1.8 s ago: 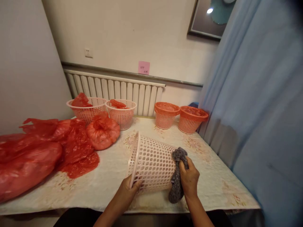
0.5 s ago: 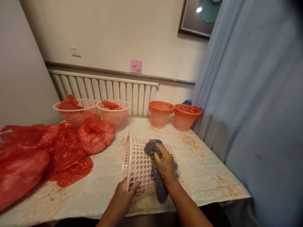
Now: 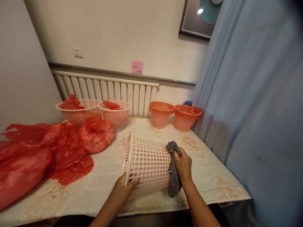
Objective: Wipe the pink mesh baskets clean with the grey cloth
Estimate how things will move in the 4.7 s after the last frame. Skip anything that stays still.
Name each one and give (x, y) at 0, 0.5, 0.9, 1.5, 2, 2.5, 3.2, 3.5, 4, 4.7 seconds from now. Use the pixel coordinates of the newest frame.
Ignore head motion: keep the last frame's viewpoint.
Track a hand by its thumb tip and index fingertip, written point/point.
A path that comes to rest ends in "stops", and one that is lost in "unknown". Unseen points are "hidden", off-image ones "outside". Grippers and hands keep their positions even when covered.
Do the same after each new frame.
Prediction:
pink mesh basket: (147, 165) (149, 164) (151, 162) (148, 167) (148, 167) (152, 165) (148, 172) (149, 171) (153, 169) (149, 173)
grey cloth: (174, 167) (155, 168) (145, 167) (174, 169) (169, 172) (146, 168) (175, 175) (171, 174) (144, 169) (176, 175)
left hand: (140, 176)/(141, 172) (141, 173)/(140, 173) (139, 177)/(140, 171) (140, 182)/(142, 177) (141, 177)/(141, 175) (140, 179)/(141, 174) (142, 180)/(143, 173) (141, 178)/(141, 172) (139, 183)/(138, 178) (140, 188)/(140, 183)
right hand: (176, 151)/(175, 147) (155, 168)/(154, 158) (145, 159)/(142, 148) (175, 152)/(174, 148) (171, 163)/(172, 155) (147, 160)/(143, 150) (177, 158)/(176, 152) (173, 164)/(172, 155) (144, 172)/(138, 159) (178, 158)/(176, 152)

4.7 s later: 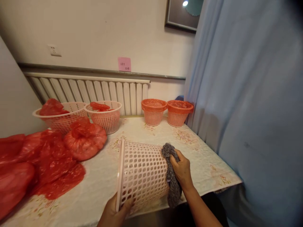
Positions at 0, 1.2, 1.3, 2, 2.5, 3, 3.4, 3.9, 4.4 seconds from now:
pink mesh basket: (143, 175) (141, 174) (142, 174) (142, 174) (148, 164) (145, 167) (145, 171) (148, 166) (144, 170)
grey cloth: (171, 173) (158, 169) (167, 167) (171, 174) (137, 169) (174, 165) (174, 171) (142, 173) (163, 167)
left hand: (134, 193)/(135, 187) (134, 186)/(135, 180) (134, 188)/(136, 181) (134, 176)/(135, 173) (134, 175)/(135, 168) (136, 184)/(137, 178) (136, 173)/(137, 171) (137, 179)/(138, 175) (138, 184)/(139, 179)
right hand: (172, 155)/(170, 149) (156, 150)/(152, 144) (164, 147)/(161, 143) (171, 155)/(170, 149) (137, 164)/(131, 153) (173, 147)/(170, 143) (176, 155)/(175, 149) (144, 172)/(140, 161) (160, 149)/(158, 142)

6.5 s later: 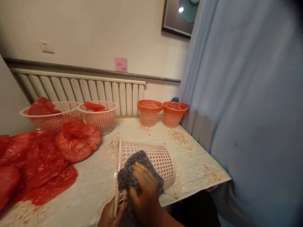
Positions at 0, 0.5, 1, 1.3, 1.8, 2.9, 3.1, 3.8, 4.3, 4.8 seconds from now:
pink mesh basket: (145, 170) (142, 173) (139, 175) (138, 172) (135, 169) (139, 169) (139, 169) (137, 171) (138, 169) (136, 168)
grey cloth: (135, 176) (156, 173) (161, 171) (147, 176) (152, 167) (128, 169) (127, 169) (169, 166) (169, 160) (167, 171)
right hand: (137, 184)/(132, 171) (153, 155)/(151, 147) (163, 164)/(162, 154) (148, 182)/(145, 170) (151, 158)/(148, 149) (127, 164)/(123, 155) (123, 160)/(119, 154) (167, 151)/(164, 146) (162, 145)/(161, 142) unknown

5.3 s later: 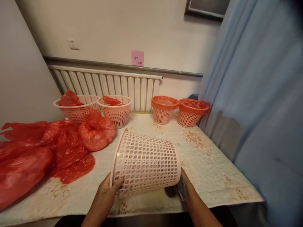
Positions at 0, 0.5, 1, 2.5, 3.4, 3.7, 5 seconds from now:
pink mesh basket: (145, 163) (148, 167) (150, 169) (145, 168) hidden hidden (150, 170)
grey cloth: (178, 188) (184, 202) (186, 170) (159, 172) (148, 178) (155, 176) (156, 159)
left hand: (124, 176)/(123, 174) (129, 180)/(130, 172) (129, 183)/(132, 173) (131, 192)/(136, 181) unknown
right hand: (171, 163)/(168, 166) (180, 171)/(176, 172) (186, 151)/(184, 150) (159, 161)/(156, 153) (149, 177)/(152, 162) (159, 181)/(158, 163) (157, 168)/(146, 158)

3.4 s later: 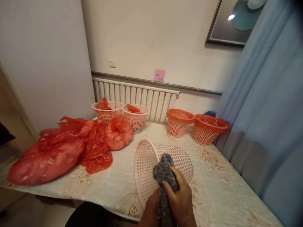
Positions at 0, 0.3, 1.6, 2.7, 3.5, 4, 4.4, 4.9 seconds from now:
grey cloth: (165, 180) (171, 181) (174, 164) (183, 200) (180, 166) (184, 168) (191, 172) (194, 176)
right hand: (167, 179)/(170, 167) (174, 186)/(174, 169) (174, 172)/(166, 161) (190, 186)/(192, 187) (181, 165)/(177, 160) (188, 168)/(186, 162) (193, 170)/(193, 166) (196, 172)/(198, 169)

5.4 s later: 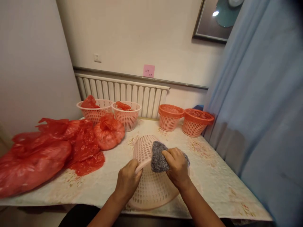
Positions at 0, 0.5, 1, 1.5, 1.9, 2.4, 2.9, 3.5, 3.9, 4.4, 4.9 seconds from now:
pink mesh basket: (153, 171) (154, 168) (154, 168) (156, 169) (157, 169) (158, 170) (157, 170) (157, 170) (157, 171) (159, 171) (161, 171)
grey cloth: (162, 158) (161, 164) (175, 166) (179, 185) (182, 165) (166, 164) (185, 172) (184, 187) (176, 164) (180, 208) (167, 199)
left hand: (138, 167)/(137, 172) (142, 170)/(142, 176) (142, 171)/(143, 176) (139, 171)/(139, 176) (137, 171)/(135, 177) (142, 172)/(143, 177) (140, 174)/(139, 180) (132, 176)/(130, 183) (142, 174)/(141, 178) (138, 176)/(136, 181) (139, 184)/(137, 184)
right hand: (165, 158)/(161, 153) (167, 163)/(161, 159) (177, 165)/(177, 160) (182, 178)/(187, 174) (184, 162)/(184, 159) (171, 164)/(166, 159) (185, 170)/(188, 166) (186, 178)/(189, 175) (178, 164)/(177, 160) (182, 194)/(182, 191) (168, 183)/(169, 176)

